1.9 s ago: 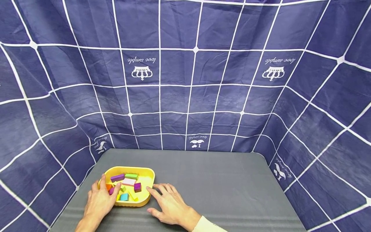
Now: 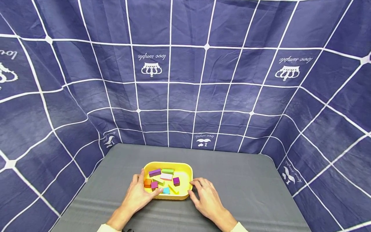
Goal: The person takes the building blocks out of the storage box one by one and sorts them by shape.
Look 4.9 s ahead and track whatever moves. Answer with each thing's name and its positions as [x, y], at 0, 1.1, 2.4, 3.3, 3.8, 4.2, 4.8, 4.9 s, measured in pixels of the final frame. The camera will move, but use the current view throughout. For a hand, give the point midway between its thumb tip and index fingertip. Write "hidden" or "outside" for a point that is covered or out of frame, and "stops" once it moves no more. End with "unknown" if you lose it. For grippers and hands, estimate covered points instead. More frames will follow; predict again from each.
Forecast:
dark purple cube block: [176, 181] [176, 181] [181, 180] [184, 178] [188, 169] [194, 163] [205, 163] [206, 164]
left hand: [149, 181] [156, 176] stops
right hand: [187, 191] [196, 189] [179, 185] [180, 181] [186, 172] [193, 165] [205, 166] [205, 167]

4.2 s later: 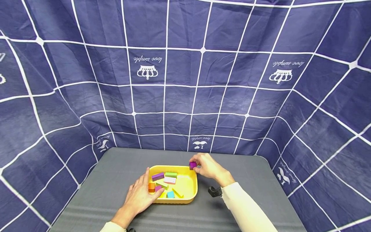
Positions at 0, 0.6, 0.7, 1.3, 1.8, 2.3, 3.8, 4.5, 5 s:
dark purple cube block: [192, 166] [202, 166] [203, 167] [205, 173] stops
right hand: [191, 168] [202, 169] [202, 170] [203, 176] [203, 177] [203, 172] [177, 182] [175, 195] [175, 196]

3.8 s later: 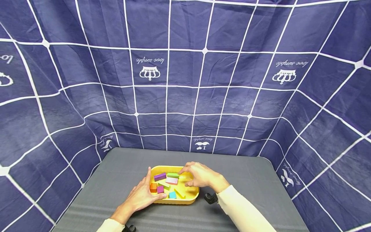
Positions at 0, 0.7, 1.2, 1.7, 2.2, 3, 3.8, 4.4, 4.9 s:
yellow rectangular block: [180, 193] [179, 192] [180, 191] [179, 190] [181, 186] [193, 180] [206, 183] [211, 190] [209, 191]
right hand: [179, 183] [176, 196] [177, 196] [176, 194] [178, 188] [189, 183] [202, 185] [207, 193] [204, 195]

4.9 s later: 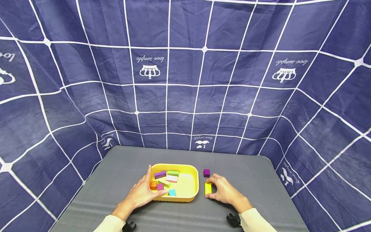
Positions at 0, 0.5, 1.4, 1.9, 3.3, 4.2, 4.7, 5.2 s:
pale lime rectangular block: [164, 182] [164, 182] [164, 182] [164, 182] [164, 183] [165, 183] [167, 183] [171, 180]
right hand: [204, 193] [203, 193] [195, 177] [180, 174] [159, 187] [161, 187] [162, 184] [167, 182]

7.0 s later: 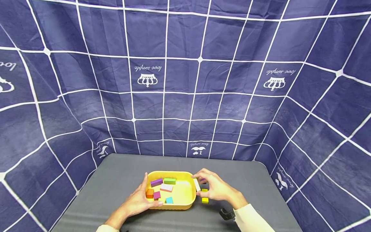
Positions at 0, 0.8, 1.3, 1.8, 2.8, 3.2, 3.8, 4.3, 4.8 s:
pale lime rectangular block: [197, 185] [215, 189] [217, 192] stops
right hand: [192, 189] [210, 194] [213, 197] [213, 199] [211, 200] [209, 196] [199, 190] [181, 188] [166, 195]

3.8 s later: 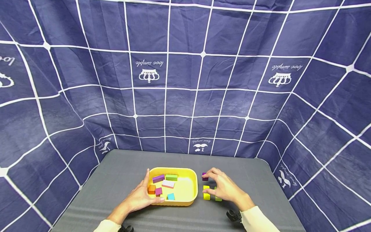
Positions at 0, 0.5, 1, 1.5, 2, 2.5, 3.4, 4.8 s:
light blue cube block: [171, 197] [171, 197] [171, 197] [171, 197] [170, 193] [173, 191] [182, 182] [210, 172]
right hand: [201, 187] [183, 185] [167, 192] [166, 200] [165, 199] [168, 196] [179, 185] [209, 175]

